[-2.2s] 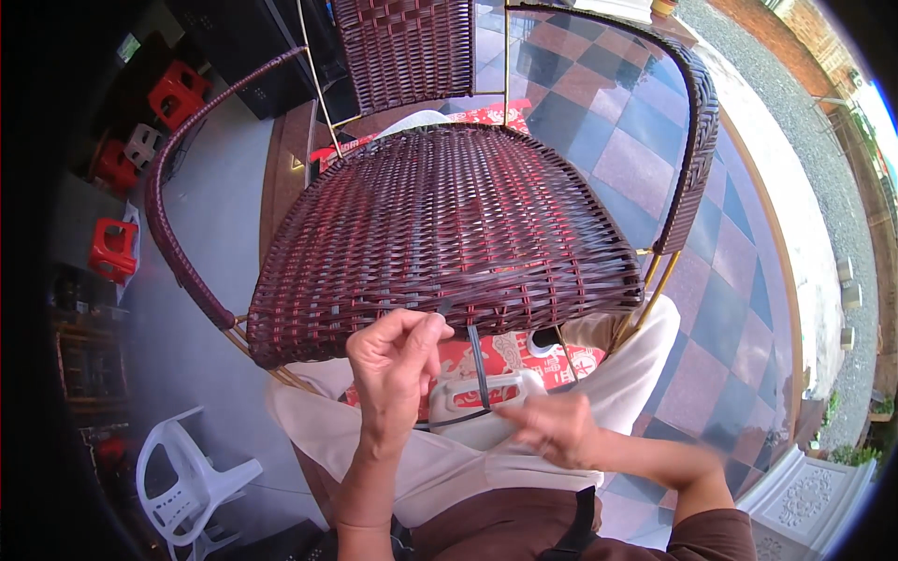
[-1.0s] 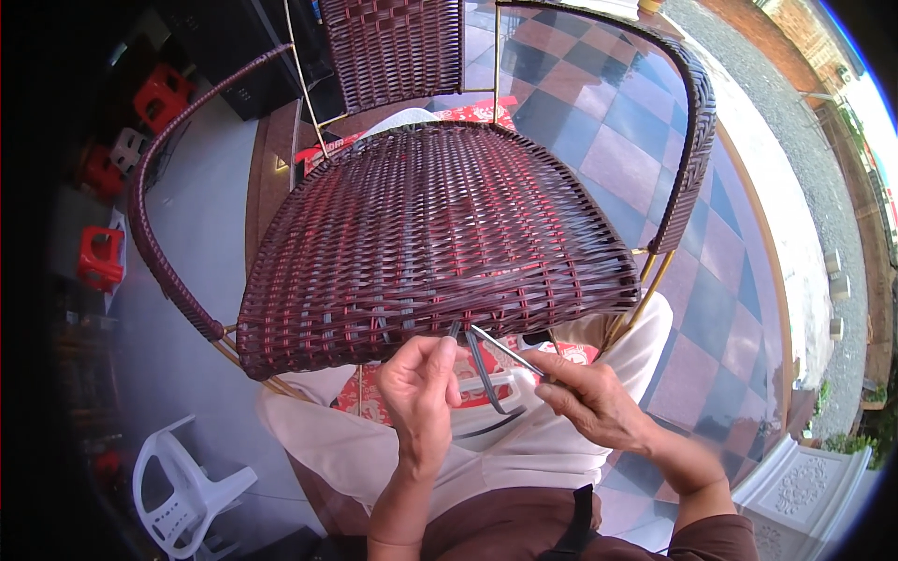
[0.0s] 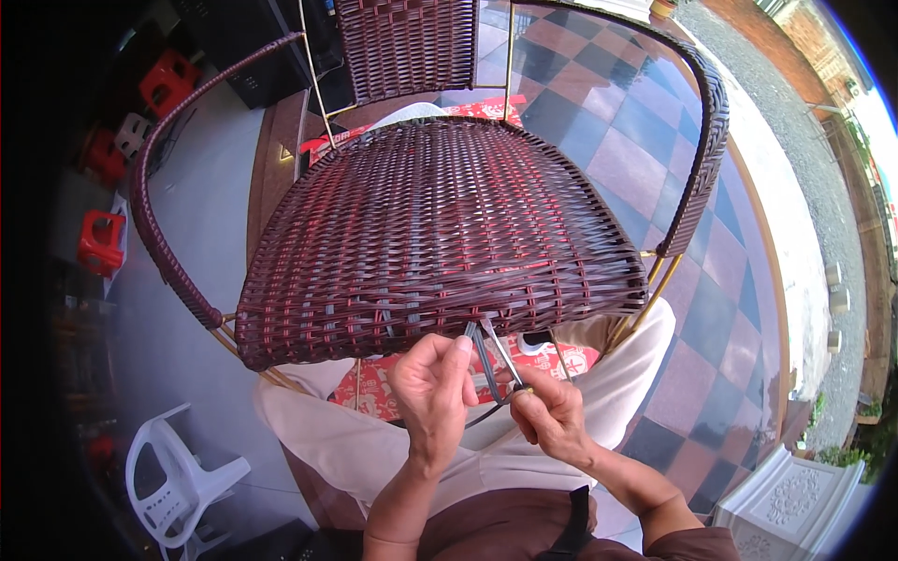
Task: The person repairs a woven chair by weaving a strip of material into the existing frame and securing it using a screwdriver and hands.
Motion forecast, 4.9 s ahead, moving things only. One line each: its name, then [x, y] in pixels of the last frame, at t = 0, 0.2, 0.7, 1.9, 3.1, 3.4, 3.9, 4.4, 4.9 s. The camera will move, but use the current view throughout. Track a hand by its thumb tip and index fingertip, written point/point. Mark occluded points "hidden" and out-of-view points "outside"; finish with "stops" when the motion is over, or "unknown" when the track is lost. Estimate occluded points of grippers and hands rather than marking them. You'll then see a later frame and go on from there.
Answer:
screwdriver with black and yellow handle: [511, 367] [509, 365] [507, 368] [564, 334] [538, 333] [533, 336] [527, 339] stops
dark plastic weaving strip: [494, 396] [495, 389] [502, 381] [496, 437] [502, 425] [501, 424] [501, 422] [513, 426] [507, 430]
left hand: [461, 335]/[472, 366] [465, 332]/[473, 367] [467, 327]/[483, 351] [482, 329]/[489, 356] [479, 330]/[484, 355] [482, 330]/[485, 355] [478, 330]/[484, 354] [459, 329]/[448, 332] [459, 319]/[461, 301]
right hand: [514, 395]/[495, 369] [511, 394]/[497, 364] [507, 395]/[498, 364] [573, 360]/[567, 330] [568, 368]/[563, 340] [558, 364]/[548, 332] [534, 361]/[539, 329] stops

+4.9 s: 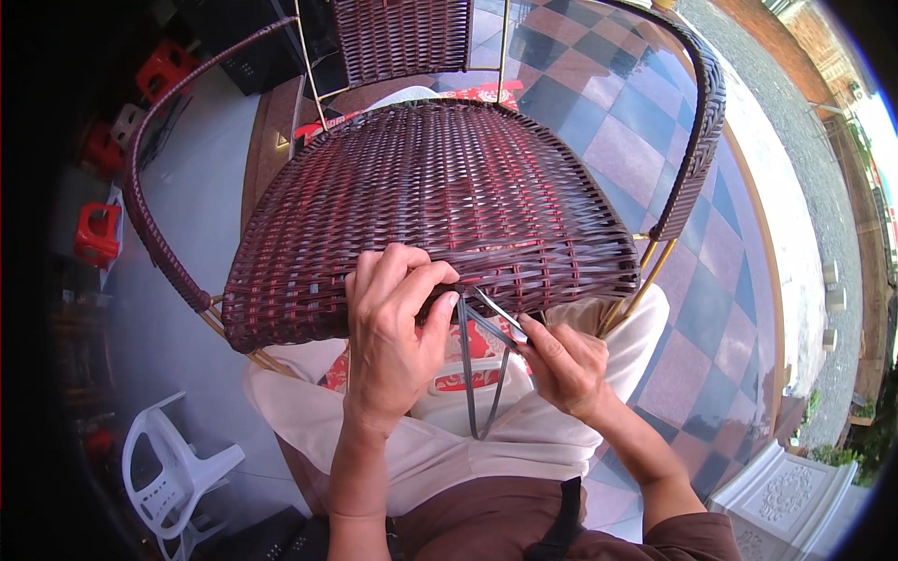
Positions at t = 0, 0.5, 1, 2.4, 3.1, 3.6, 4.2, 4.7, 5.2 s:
screwdriver with black and yellow handle: [515, 324] [519, 324] [525, 323] [528, 317] [529, 319] [525, 321] [573, 288] [477, 262] [474, 259]
dark plastic weaving strip: [492, 414] [496, 417] [493, 416] [495, 415] [483, 420] [488, 421] [480, 417] [480, 430] [501, 418]
left hand: [445, 298]/[447, 279] [442, 298]/[445, 282] [438, 295]/[444, 281] [448, 301]/[440, 288] [453, 291]/[437, 282] [447, 286]/[443, 271] [444, 283]/[452, 273] [451, 279]/[454, 268] [440, 290]/[453, 275]
right hand: [521, 345]/[525, 313] [530, 347]/[529, 315] [532, 346]/[533, 312] [540, 338]/[537, 308] [537, 342]/[535, 311] [535, 344]/[532, 314] [552, 319]/[560, 292] [485, 294]/[490, 264] [488, 293]/[497, 277]

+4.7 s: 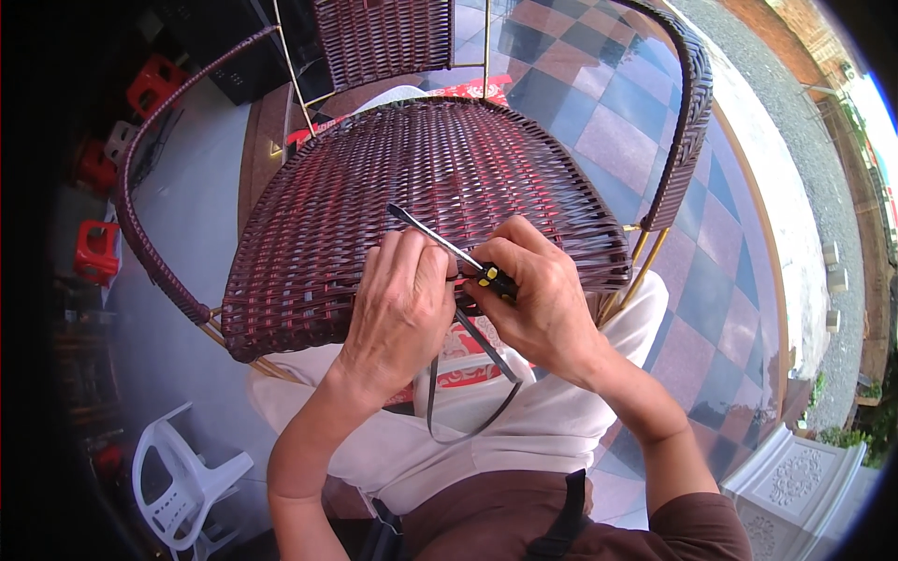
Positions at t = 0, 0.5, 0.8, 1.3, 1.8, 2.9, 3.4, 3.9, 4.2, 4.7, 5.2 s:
screwdriver with black and yellow handle: [466, 259] [463, 257] [466, 260] [422, 262] [419, 270] [409, 235] [432, 228] [454, 222] [467, 218] [460, 220] [460, 187]
dark plastic weaving strip: [477, 428] [497, 415] [469, 419] [479, 417] [495, 421] [490, 444] [463, 178] [458, 140] [412, 184] [456, 161] [426, 188]
left hand: [441, 279]/[443, 267] [431, 290]/[442, 275] [428, 289]/[439, 283] [427, 287]/[437, 293] [427, 291]/[434, 294] [401, 287]/[400, 273] [446, 275]/[449, 271] [461, 247]/[456, 257] [434, 229]/[436, 243] [418, 260]/[425, 251] [419, 268]/[427, 263]
right hand: [476, 291]/[479, 261] [479, 291]/[486, 274] [487, 292]/[490, 272] [462, 276]/[449, 259] [452, 296]/[439, 280] [436, 266]/[425, 267] outside unknown

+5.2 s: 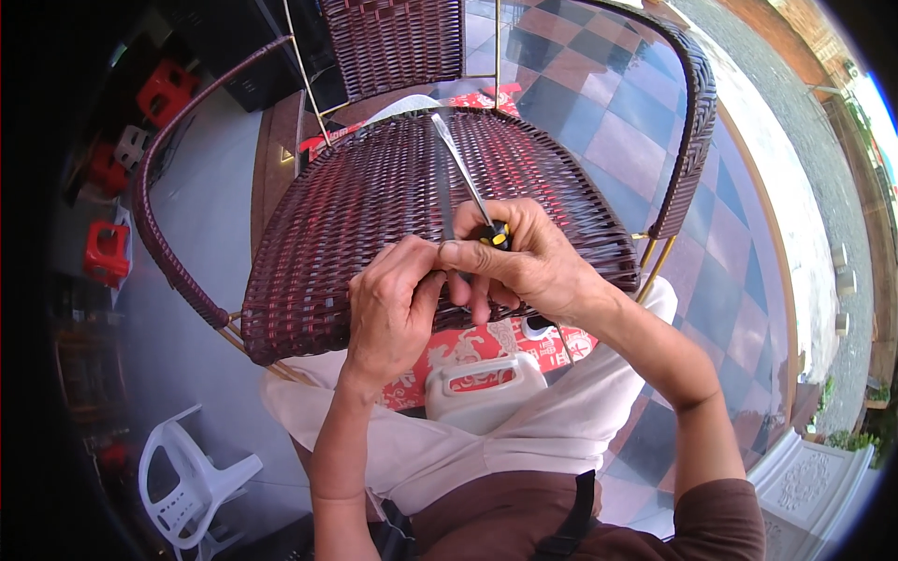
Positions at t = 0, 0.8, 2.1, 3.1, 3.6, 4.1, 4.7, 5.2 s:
screwdriver with black and yellow handle: [477, 196] [479, 172] [512, 306] [511, 297] [539, 242] [530, 269] [586, 269] [709, 27]
dark plastic weaving strip: [445, 196] [430, 176] [477, 189] [466, 189] [451, 182] [340, 196] [287, 369] [313, 307]
left hand: [437, 272]/[445, 267] [444, 278]/[446, 268] [454, 268]/[444, 269] [442, 258]/[424, 273] [434, 252]/[437, 279] [350, 233]/[377, 246] [108, 361]/[119, 352] [157, 282]/[167, 277]
right hand: [446, 251]/[457, 270] [435, 208]/[441, 219] [549, 335]/[529, 303] [548, 325]/[526, 291] [534, 259]/[542, 242] [530, 286]/[539, 273] [562, 283]/[556, 256] [678, 29]/[665, 40]

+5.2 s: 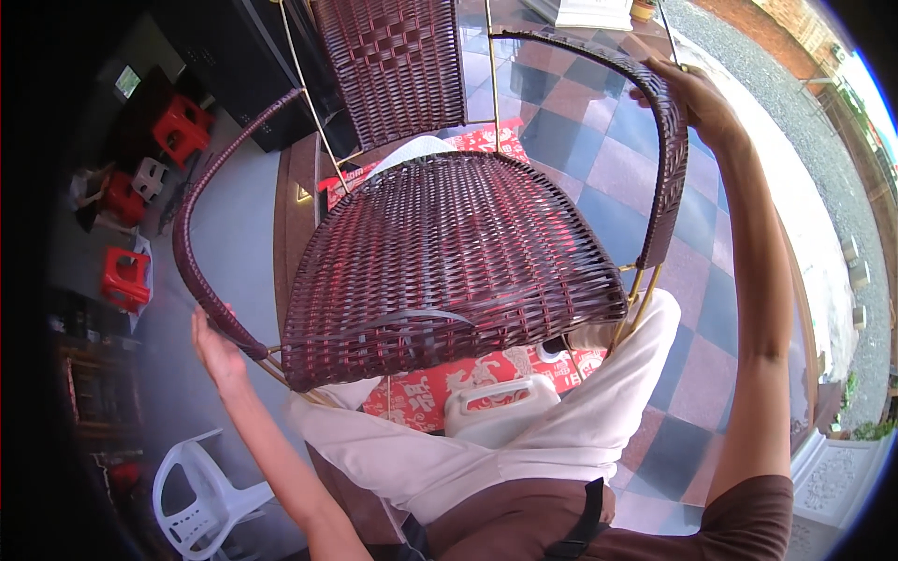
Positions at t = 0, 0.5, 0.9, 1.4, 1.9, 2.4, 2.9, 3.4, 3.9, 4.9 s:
screwdriver with black and yellow handle: [675, 53] [612, 34] [613, 48] [611, 70] [614, 95] [617, 120] [459, 488] [471, 493] [479, 466] [504, 384]
dark plastic weaving strip: [344, 332] [342, 356] [332, 367] [343, 368] [348, 408] [397, 478] [432, 484] [427, 434] [447, 427] [494, 447]
left hand: [195, 303]/[205, 300] [207, 323]/[222, 320] [206, 337]/[222, 334] [245, 359]/[257, 353] [228, 448]/[235, 436] unknown
right hand: [647, 61]/[640, 72] [590, 49]/[614, 73] [593, 81]/[627, 87] [592, 98]/[618, 108] [585, 116]/[610, 118] [589, 133]/[617, 109] [454, 457]/[449, 445] [486, 477]/[487, 471] [491, 457]/[487, 452] [516, 389]/[493, 349]

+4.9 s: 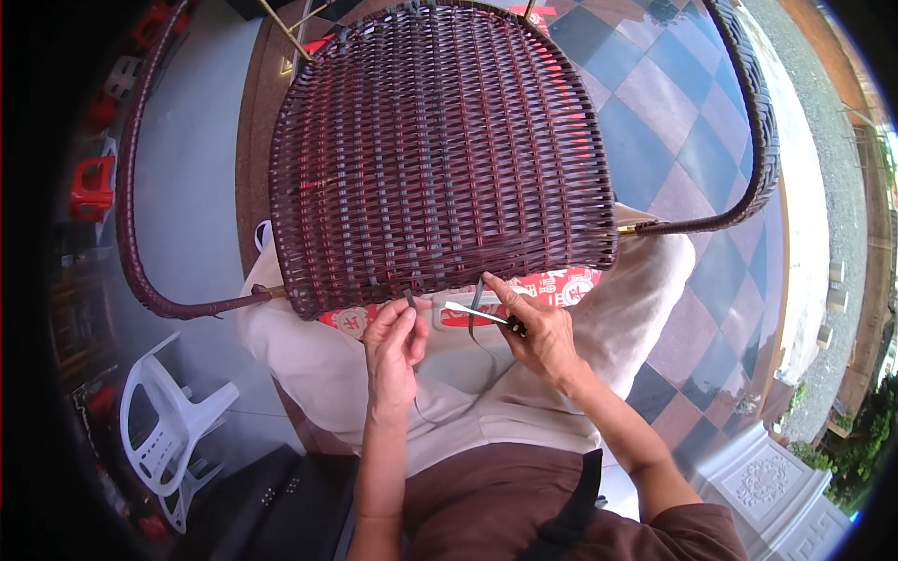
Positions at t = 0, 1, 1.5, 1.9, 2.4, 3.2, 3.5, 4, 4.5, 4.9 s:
screwdriver with black and yellow handle: [495, 320] [492, 319] [534, 298] [526, 290] [521, 289] [519, 289] [528, 292] [521, 278] [522, 271] [529, 272]
dark plastic weaving strip: [474, 401] [491, 395] [500, 392] [507, 394] [502, 382] [504, 379] [500, 374] [485, 365] [488, 363] [490, 359]
right hand: [507, 325]/[490, 274] [508, 320]/[483, 274] [530, 321]/[533, 281] [540, 322]/[534, 283] [534, 319]/[527, 282] [531, 316]/[529, 284] [543, 321]/[539, 287] [542, 302]/[534, 274] [551, 282]/[553, 284] [560, 283]/[555, 283]

